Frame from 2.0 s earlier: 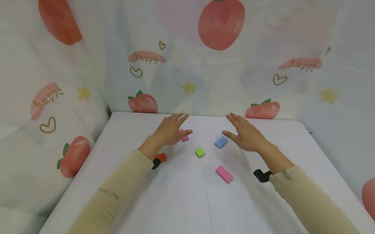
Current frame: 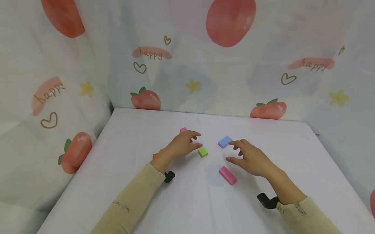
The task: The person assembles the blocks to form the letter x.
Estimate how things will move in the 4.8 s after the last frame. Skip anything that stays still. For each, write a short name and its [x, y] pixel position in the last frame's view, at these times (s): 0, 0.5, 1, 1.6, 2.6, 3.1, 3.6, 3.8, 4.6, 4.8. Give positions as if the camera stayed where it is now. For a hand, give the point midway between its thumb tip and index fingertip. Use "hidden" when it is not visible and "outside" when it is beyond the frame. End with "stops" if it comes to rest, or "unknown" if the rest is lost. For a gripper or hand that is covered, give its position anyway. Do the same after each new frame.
left hand: [208, 140] [210, 144] [210, 148] [211, 150] stops
right hand: [234, 152] [234, 162] [233, 171] [232, 173] [231, 173] [231, 173] [231, 173] [230, 172] stops

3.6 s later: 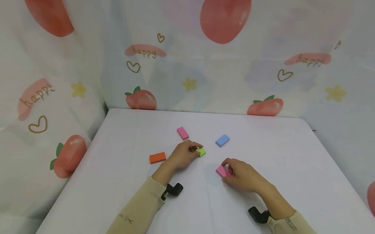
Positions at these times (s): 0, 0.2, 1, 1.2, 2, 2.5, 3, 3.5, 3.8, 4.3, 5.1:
pink rectangular block: [223, 172] [223, 171] [221, 170] [220, 170] [219, 168] [217, 168] [216, 166] [215, 166] [214, 165] [213, 165] [212, 162]
right hand: [229, 172] [228, 172] [226, 171] [226, 170] [224, 169] [222, 168] [221, 167] [220, 166] [220, 166] [219, 165] [218, 164]

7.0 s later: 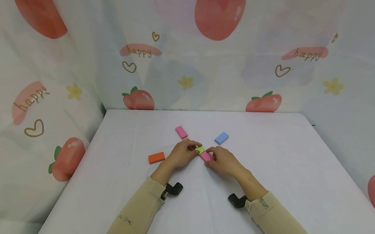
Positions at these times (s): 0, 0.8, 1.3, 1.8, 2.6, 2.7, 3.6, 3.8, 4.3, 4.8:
right hand: [212, 157] [212, 157] [212, 156] [211, 156] [215, 151] [216, 149] [223, 136] [225, 133] [228, 133] [228, 135]

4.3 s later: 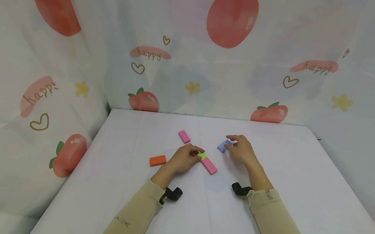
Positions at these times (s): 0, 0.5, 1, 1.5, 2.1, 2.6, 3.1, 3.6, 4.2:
blue rectangular block: [224, 146] [225, 145] [223, 146] [220, 148] [217, 148] [216, 149] [214, 149] stops
right hand: [233, 141] [232, 143] [231, 144] [227, 146] [224, 146] [223, 147] [221, 147] stops

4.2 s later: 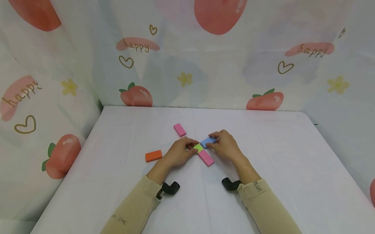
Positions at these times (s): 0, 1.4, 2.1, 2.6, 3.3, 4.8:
right hand: [214, 140] [212, 142] [212, 141] [209, 150] [207, 156] [207, 153]

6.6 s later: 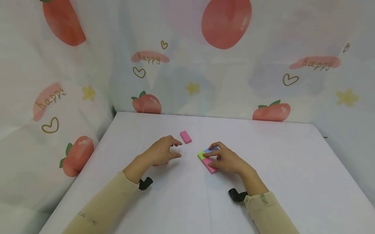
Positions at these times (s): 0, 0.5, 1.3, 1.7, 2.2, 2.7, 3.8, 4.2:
orange rectangular block: [158, 164] [160, 162] [162, 159] [162, 159] [162, 159] [164, 158] [172, 161] [174, 161]
left hand: [188, 150] [177, 154] [171, 160] [170, 160] [171, 159] [173, 159] [181, 161] [182, 162]

